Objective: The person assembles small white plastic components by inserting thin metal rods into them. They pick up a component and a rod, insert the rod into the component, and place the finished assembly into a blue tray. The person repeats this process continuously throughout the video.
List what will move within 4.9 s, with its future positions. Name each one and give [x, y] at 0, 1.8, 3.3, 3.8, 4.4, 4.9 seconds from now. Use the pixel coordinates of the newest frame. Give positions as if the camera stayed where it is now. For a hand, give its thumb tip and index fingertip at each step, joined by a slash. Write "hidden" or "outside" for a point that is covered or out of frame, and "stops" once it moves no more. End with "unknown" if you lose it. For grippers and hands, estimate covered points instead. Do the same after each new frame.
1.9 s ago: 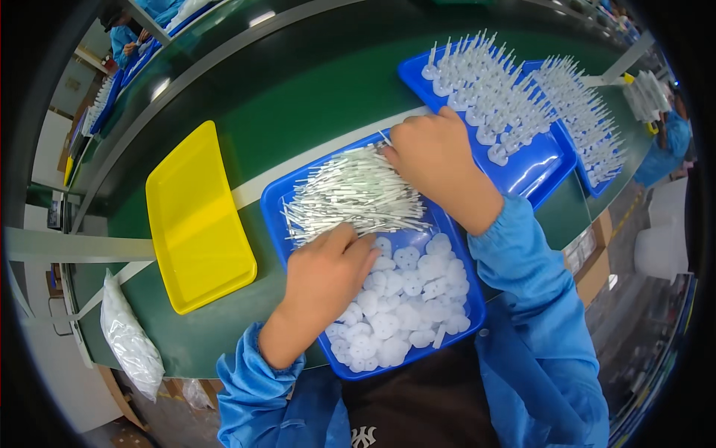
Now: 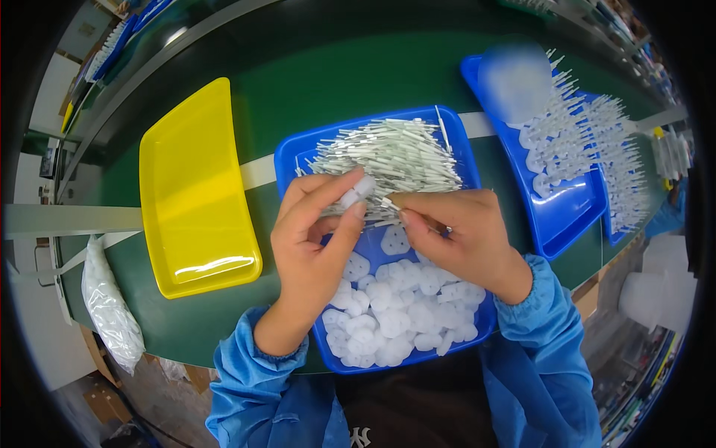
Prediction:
white plastic disc: [358, 192] [385, 216] [356, 204] [358, 207] [364, 205] [377, 210]
bunch of thin metal rods: [431, 222] [431, 217] [441, 214] [437, 235] [440, 240] hidden
thin white-sleeved metal rod: [394, 206] hidden [374, 247] [377, 251] [387, 235] [394, 245]
thin white-sleeved metal rod: hidden hidden [405, 204] [390, 223] [394, 217] [394, 214]
left hand: [360, 211]/[358, 171] [393, 238]/[376, 190] [360, 219]/[358, 183] [360, 220]/[359, 185] [364, 221]/[367, 186] [372, 225]/[375, 192]
right hand: [405, 218]/[399, 201] [407, 224]/[403, 199] [425, 226]/[431, 212] [399, 237]/[399, 220] [401, 234]/[395, 215] [393, 230]/[405, 222]

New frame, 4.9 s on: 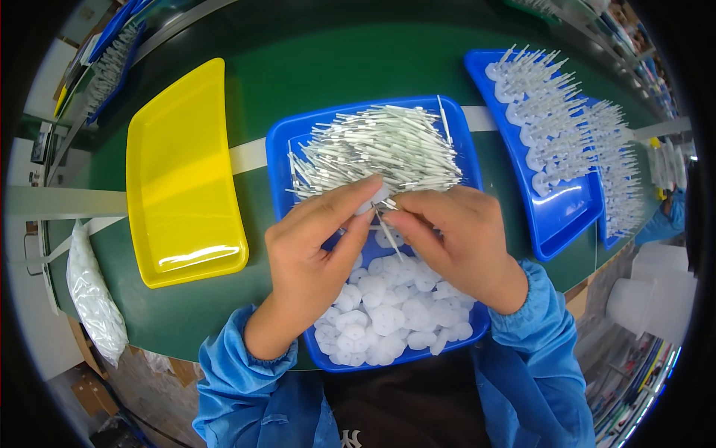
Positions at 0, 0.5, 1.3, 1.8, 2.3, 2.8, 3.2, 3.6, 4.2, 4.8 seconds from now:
white plastic disc: [373, 198] [372, 205] [381, 211] [385, 220] [366, 202] [345, 189] [365, 207] [355, 195] [371, 200] [378, 209]
bunch of thin metal rods: hidden hidden [432, 220] [431, 236] [443, 234] [454, 231] [444, 219] [451, 226] hidden hidden
thin white-sleeved metal rod: [389, 236] [392, 229] hidden hidden [386, 232] [347, 234] [365, 242] [368, 236] [385, 241] [402, 250]
thin white-sleeved metal rod: [390, 204] [388, 203] hidden hidden hidden [374, 219] [386, 243] [383, 232] [391, 239] [408, 248]
left hand: [366, 215]/[372, 179] [363, 224]/[372, 185] [387, 235]/[375, 186] [386, 244]/[386, 193] [360, 219]/[367, 183] [335, 213]/[342, 158] [360, 231]/[371, 173] [353, 218]/[356, 170] [360, 224]/[373, 184] [362, 236]/[379, 192]
right hand: [390, 220]/[402, 212] [391, 213]/[400, 211] [406, 217]/[402, 200] [419, 231]/[401, 208] [449, 244]/[440, 231] [436, 225]/[442, 219] [401, 223]/[403, 205] [404, 222]/[404, 203] [393, 222]/[401, 210] [390, 220]/[399, 212]

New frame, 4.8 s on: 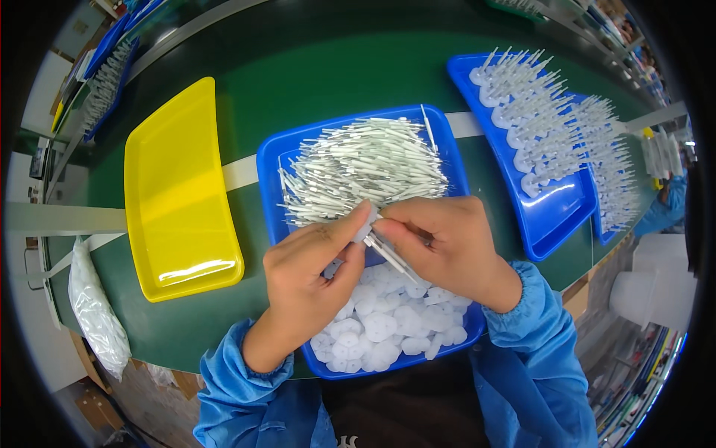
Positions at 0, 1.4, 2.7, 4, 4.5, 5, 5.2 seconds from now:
white plastic disc: [366, 221] [418, 264] [510, 280] [579, 191] [579, 178] stops
left hand: [352, 247]/[365, 204] [389, 283]/[412, 250] [483, 280]/[504, 267] [418, 246]/[452, 224] [288, 115]/[290, 94] [291, 186]/[287, 126] [295, 194]/[284, 127]
right hand: [378, 230]/[386, 222] [420, 280]/[417, 254] [500, 293]/[506, 283] [580, 202]/[586, 204] [566, 199]/[571, 192] [515, 264]/[525, 257] [484, 260]/[490, 248]

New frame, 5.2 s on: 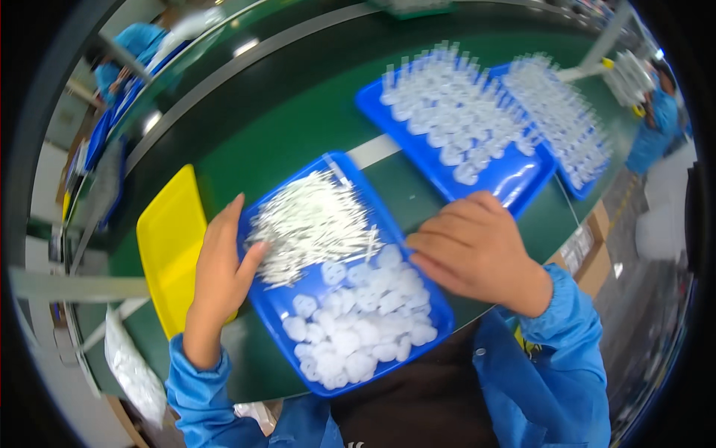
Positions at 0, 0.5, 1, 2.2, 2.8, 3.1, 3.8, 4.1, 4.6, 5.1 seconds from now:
white plastic disc: hidden [339, 267] [301, 256] [286, 248] [277, 257] [290, 253] [296, 253] [300, 258] [305, 260] [314, 271]
thin white-sleeved metal rod: hidden hidden [309, 260] [322, 255] [328, 254] [317, 254] [313, 251] [314, 250] hidden hidden
left hand: [260, 246]/[239, 200] [317, 281]/[333, 270] [305, 271]/[298, 243] [288, 259]/[281, 231] [287, 262]/[277, 242] [294, 266]/[283, 235] [301, 265]/[293, 237] [305, 267]/[296, 241] [312, 275]/[296, 243] [328, 282]/[302, 252]
right hand: [421, 260]/[417, 247] [383, 255]/[371, 254] [323, 265]/[317, 259] [328, 265]/[319, 252] [328, 263]/[327, 251] [325, 263]/[324, 250] [320, 264]/[321, 251] [319, 262]/[325, 257] [317, 263]/[324, 258] [350, 276]/[321, 266]

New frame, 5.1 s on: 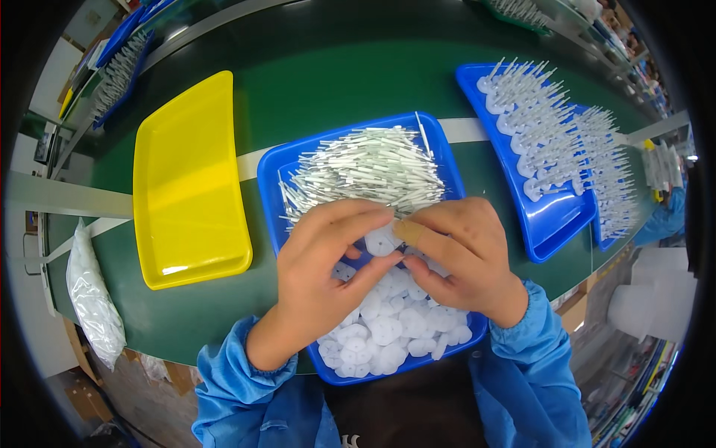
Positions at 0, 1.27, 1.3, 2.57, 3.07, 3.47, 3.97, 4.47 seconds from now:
white plastic disc: [383, 237] [356, 230] [358, 229] [363, 221] [366, 223] [369, 231] [369, 235] [382, 247]
thin white-sleeved metal rod: hidden [375, 260] [377, 260] [383, 243] [385, 253] [390, 256] hidden hidden
thin white-sleeved metal rod: hidden [432, 177] [437, 181] [387, 228] [384, 223] [382, 226] hidden hidden
left hand: [389, 254]/[385, 212] [356, 239]/[363, 199] [356, 239]/[363, 198] [349, 235]/[360, 201] [359, 240]/[366, 208] [363, 253]/[370, 216] [380, 259]/[369, 212] [385, 268]/[389, 217]
right hand: [416, 254]/[401, 235] [431, 185]/[433, 172] [435, 189]/[435, 176] [396, 246]/[393, 227] [386, 241]/[394, 235] [385, 240]/[392, 227] [410, 252]/[396, 232] [419, 269]/[400, 243]

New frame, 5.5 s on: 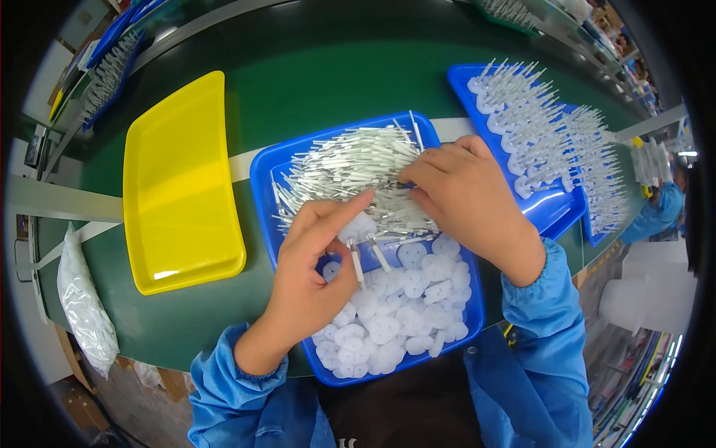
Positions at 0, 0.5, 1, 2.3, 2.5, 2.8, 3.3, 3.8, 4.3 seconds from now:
white plastic disc: [357, 228] [356, 225] [346, 216] [363, 233] [364, 238] [373, 243] [396, 263] [476, 270] [503, 254]
thin white-sleeved metal rod: [357, 264] [358, 264] [363, 254] [385, 266] hidden hidden hidden hidden hidden
thin white-sleeved metal rod: hidden [398, 224] [380, 226] [392, 240] hidden hidden hidden hidden hidden
left hand: [345, 258]/[369, 197] [353, 250]/[361, 196] [344, 240]/[349, 195] [369, 258]/[357, 208] [365, 260]/[360, 211] [378, 270]/[379, 209] [381, 279]/[403, 239] [357, 280]/[368, 247] [348, 272]/[357, 252]
right hand: [424, 186]/[414, 179] [396, 239]/[404, 216] [388, 242]/[387, 222] [392, 243]/[392, 226] [404, 253]/[386, 237] [409, 252]/[389, 228] [416, 271]/[414, 247] [497, 287]/[497, 276] [514, 268]/[518, 260]

